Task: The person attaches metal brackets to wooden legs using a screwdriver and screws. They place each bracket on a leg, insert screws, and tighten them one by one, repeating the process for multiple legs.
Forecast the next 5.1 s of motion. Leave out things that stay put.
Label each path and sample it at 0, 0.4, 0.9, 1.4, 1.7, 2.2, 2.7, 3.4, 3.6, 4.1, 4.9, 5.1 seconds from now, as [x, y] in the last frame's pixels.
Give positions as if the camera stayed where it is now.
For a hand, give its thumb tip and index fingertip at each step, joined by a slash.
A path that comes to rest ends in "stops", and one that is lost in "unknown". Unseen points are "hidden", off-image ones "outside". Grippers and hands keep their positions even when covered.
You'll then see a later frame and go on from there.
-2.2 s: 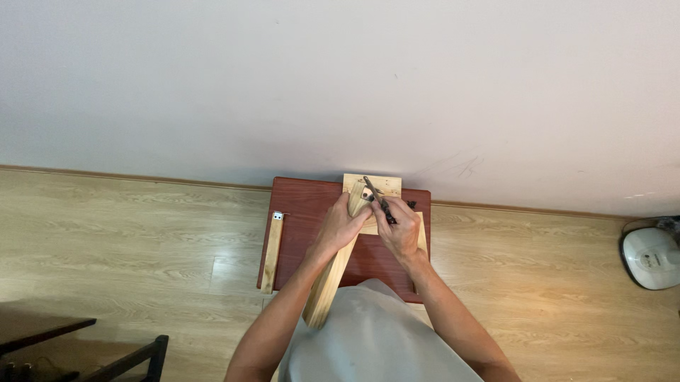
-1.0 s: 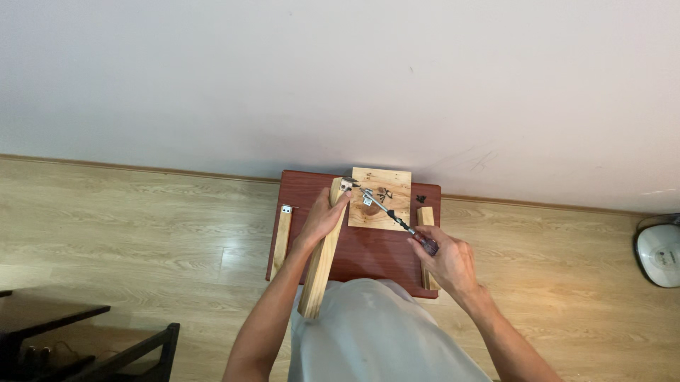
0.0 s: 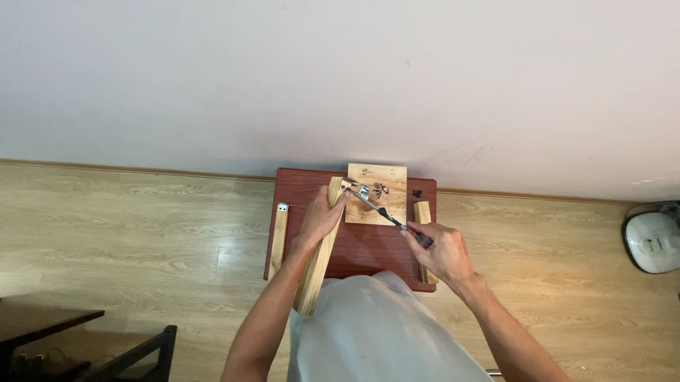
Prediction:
screwdriver: [393, 220] [394, 218] [393, 220] [389, 220] [388, 224] [388, 227] [392, 228] [392, 227] [391, 229] [389, 232] [372, 238] [364, 241]
wooden leg with bracket: [319, 248] [317, 248] [317, 251] [320, 253] [325, 254] [326, 258] [326, 259] [327, 258] [327, 258] [327, 253] [305, 264] [295, 250]
left hand: [349, 192]/[337, 195] [349, 196]/[335, 198] [344, 204]/[329, 202] [345, 212]/[325, 200] [346, 215]/[327, 206] [349, 221]/[330, 209] [349, 225]/[332, 211] [350, 226]/[331, 207] [349, 226]/[334, 211] [345, 224]/[333, 209] [314, 229]/[296, 227] [297, 225]/[282, 222]
right hand: [406, 233]/[410, 223] [413, 236]/[414, 219] [408, 233]/[414, 213] [411, 232]/[412, 222] [408, 245]/[408, 227] [407, 247]/[410, 228] [407, 240]/[412, 233] [408, 238]/[416, 231] [406, 242]/[410, 233] [402, 247]/[407, 239] [381, 244]/[385, 243] [373, 248]/[377, 247]

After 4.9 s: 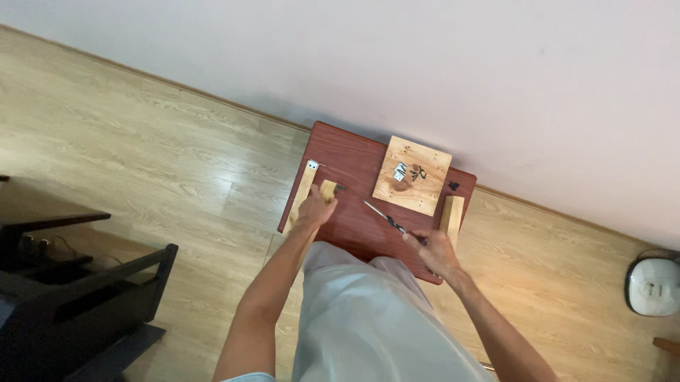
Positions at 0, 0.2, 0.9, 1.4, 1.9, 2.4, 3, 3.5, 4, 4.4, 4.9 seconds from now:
screwdriver: [397, 226] [387, 225] [358, 201] [360, 201] [379, 197] [452, 216] [452, 217] [484, 216] [444, 181] [407, 164] [390, 157]
wooden leg with bracket: [312, 225] [304, 207] [294, 193] [293, 192] [287, 190] [280, 192] stops
wooden leg: [449, 233] [449, 233] [449, 233] [449, 233] [449, 233] [434, 223] [423, 220] [403, 199] [354, 212] [332, 243] [326, 254]
left hand: [335, 197]/[317, 189] [317, 187]/[302, 180] [308, 174]/[294, 162] [311, 170]/[292, 160] [330, 168]/[308, 142] [390, 197]/[385, 186] [389, 216]/[379, 211] [451, 200]/[446, 192] [397, 181]/[391, 193] [360, 194]/[359, 205] [343, 195]/[344, 207]
right hand: [407, 235]/[409, 234] [395, 236]/[399, 235] [363, 207]/[368, 210] [364, 205]/[368, 209] [381, 213]/[381, 214] [440, 219]/[455, 218] [435, 220]/[443, 226] [461, 218]/[455, 212] [435, 185]/[426, 187] [403, 177]/[407, 177] [386, 165]/[395, 157]

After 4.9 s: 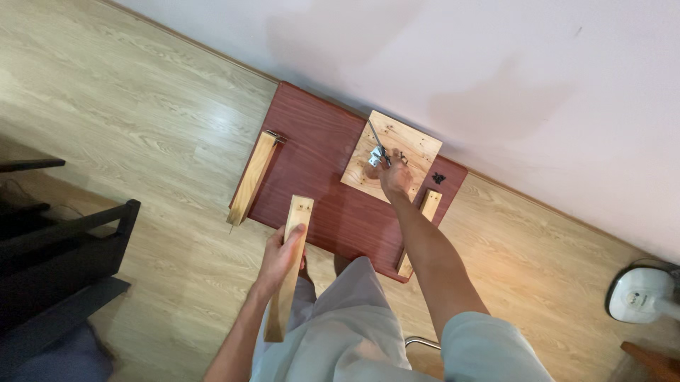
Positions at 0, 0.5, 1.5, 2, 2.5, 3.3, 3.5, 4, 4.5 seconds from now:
screwdriver: [384, 155] [395, 169] [411, 270] [414, 280] [428, 232] [435, 177] stops
wooden leg: [288, 268] [298, 270] [319, 322] [322, 324] [309, 303] [324, 260] [327, 256] stops
metal corner bracket: hidden [377, 174] [383, 259] [387, 266] [357, 239] [354, 207] stops
left hand: [303, 224]/[305, 234] [320, 220]/[324, 232] [375, 273]/[369, 276] [383, 278]/[370, 282] [353, 249]/[349, 251] [353, 211]/[349, 228] stops
right hand: [378, 165]/[390, 155] [383, 177]/[387, 179] [394, 262]/[400, 253] [397, 270]/[404, 261] [409, 230]/[407, 229] [430, 181]/[434, 190] [427, 182]/[433, 184] [429, 183]/[435, 180] [429, 183]/[436, 179]

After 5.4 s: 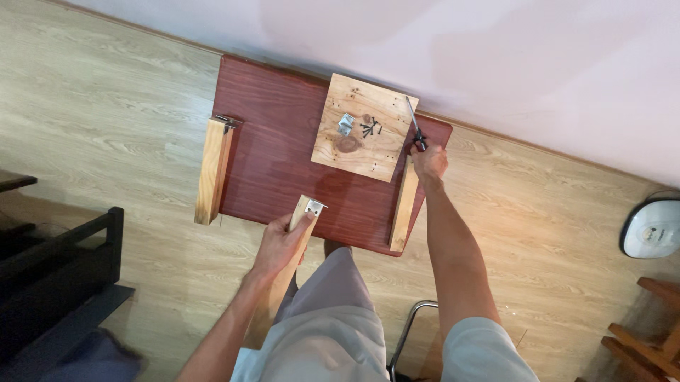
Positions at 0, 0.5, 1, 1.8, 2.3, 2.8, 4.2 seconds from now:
screwdriver: [419, 136] [432, 163] [414, 289] [424, 356] [422, 360] [422, 362] [391, 368]
wooden leg: [282, 271] [283, 280] [293, 340] [290, 377] [286, 366] [292, 350] [284, 320]
metal corner bracket: [314, 207] [317, 214] [354, 290] [362, 347] [362, 341] [378, 338] [383, 305]
left hand: [312, 214]/[312, 229] [313, 223]/[314, 230] [343, 307]/[337, 290] [345, 362]/[337, 341] [344, 362]/[328, 331] [357, 352]/[332, 314] [359, 319]/[334, 284]
right hand: [412, 146]/[418, 144] [404, 169]/[407, 167] [364, 295]/[368, 290] [360, 348]/[367, 342] [359, 346]/[364, 344] [359, 347]/[364, 340] [362, 350]/[373, 343]

